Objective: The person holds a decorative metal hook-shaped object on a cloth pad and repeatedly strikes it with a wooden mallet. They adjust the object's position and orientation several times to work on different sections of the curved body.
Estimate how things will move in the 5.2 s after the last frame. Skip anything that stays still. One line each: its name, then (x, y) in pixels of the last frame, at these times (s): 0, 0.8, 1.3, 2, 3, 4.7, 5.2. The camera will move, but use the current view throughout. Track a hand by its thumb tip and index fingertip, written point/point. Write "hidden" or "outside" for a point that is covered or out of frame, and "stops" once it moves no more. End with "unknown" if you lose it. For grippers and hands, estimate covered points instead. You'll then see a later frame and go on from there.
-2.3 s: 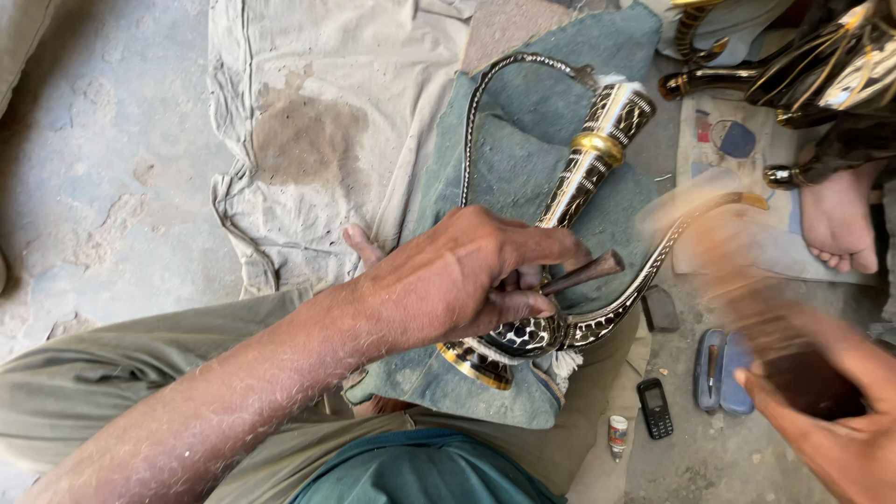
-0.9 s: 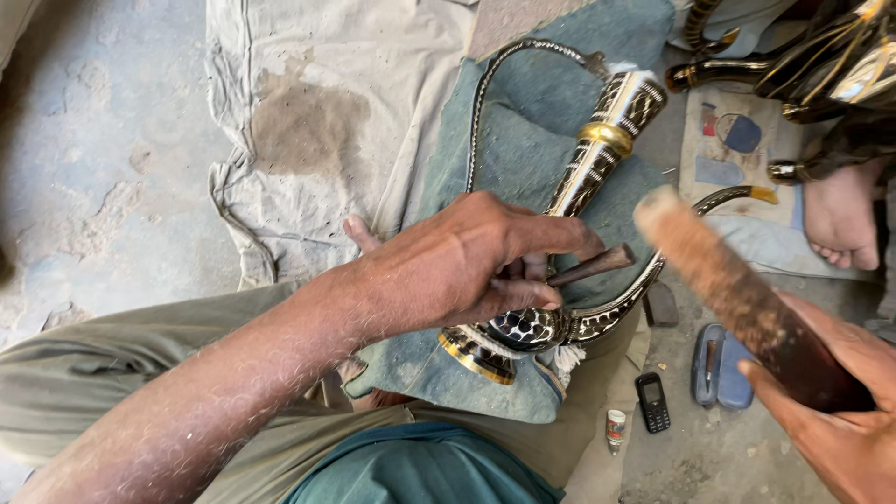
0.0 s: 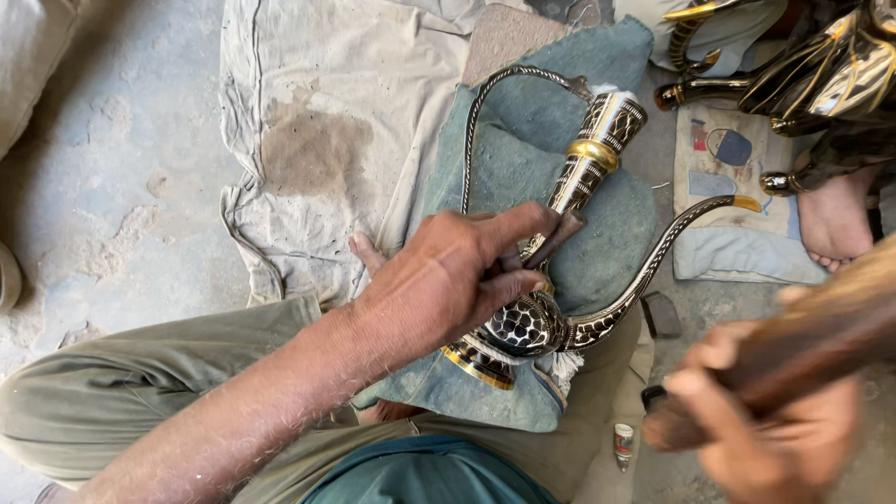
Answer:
ornate black and gold metal ewer: (549, 244) (549, 244) (549, 244) (549, 244) (549, 244) (536, 236) (544, 203)
wooden mallet stick: (791, 347) (706, 159) (715, 205) (813, 225) (806, 284) (685, 270) (674, 252)
small metal chisel: (550, 242) (546, 245) (550, 247) (552, 256) (575, 253) hidden hidden
left hand: (536, 287)/(558, 229) (530, 289)/(547, 231) (531, 297)/(557, 229) (532, 299)/(557, 233) (550, 293)/(580, 232) (457, 333)/(465, 307) (437, 186)/(422, 168)
right hand: (691, 375)/(741, 299) (676, 279)/(682, 202) (709, 317)/(722, 238) (749, 373)/(765, 331) (744, 372)/(772, 346) (581, 282)/(595, 275) unknown

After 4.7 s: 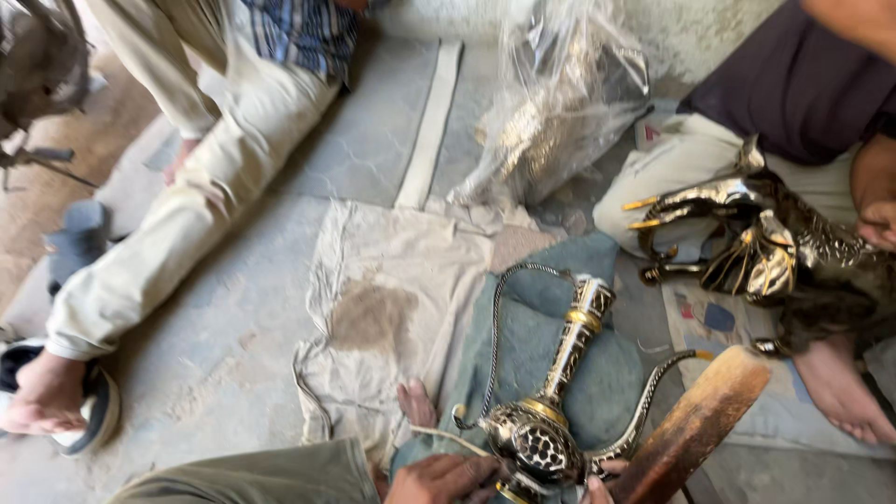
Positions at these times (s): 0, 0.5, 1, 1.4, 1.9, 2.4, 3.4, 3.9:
ornate black and gold metal ewer: (552, 395) (556, 367) (541, 371) (547, 400) stops
wooden mallet stick: (689, 431) (674, 413) (661, 396) (658, 411) outside outside outside (745, 503)
small metal chisel: hidden hidden hidden (471, 434) (542, 436) (551, 444) (569, 462) (566, 456)
left hand: (489, 488)/(495, 460) (470, 353)/(458, 339) (466, 431)/(451, 417) (501, 459)/(496, 436) (556, 470)/(561, 434) (557, 491)/(589, 454) (554, 486)/(576, 443) (554, 483)/(577, 447)

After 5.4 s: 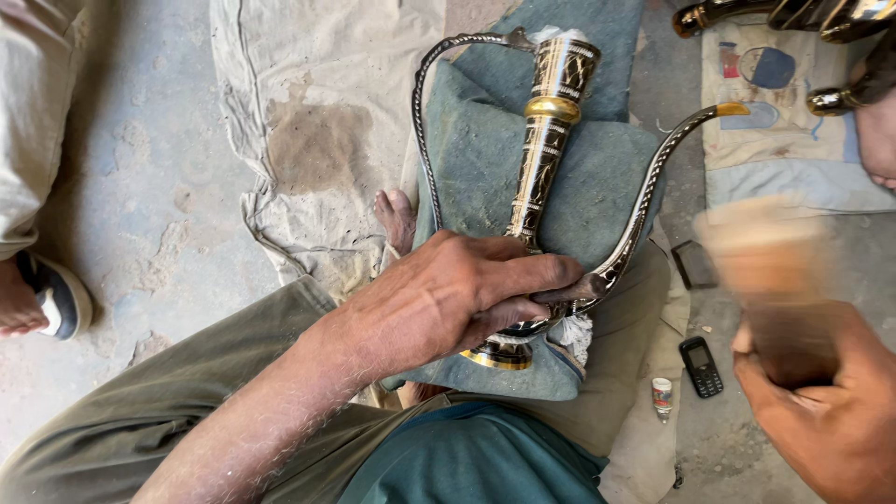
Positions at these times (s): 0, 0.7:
wooden mallet stick: (777, 291) (725, 304)

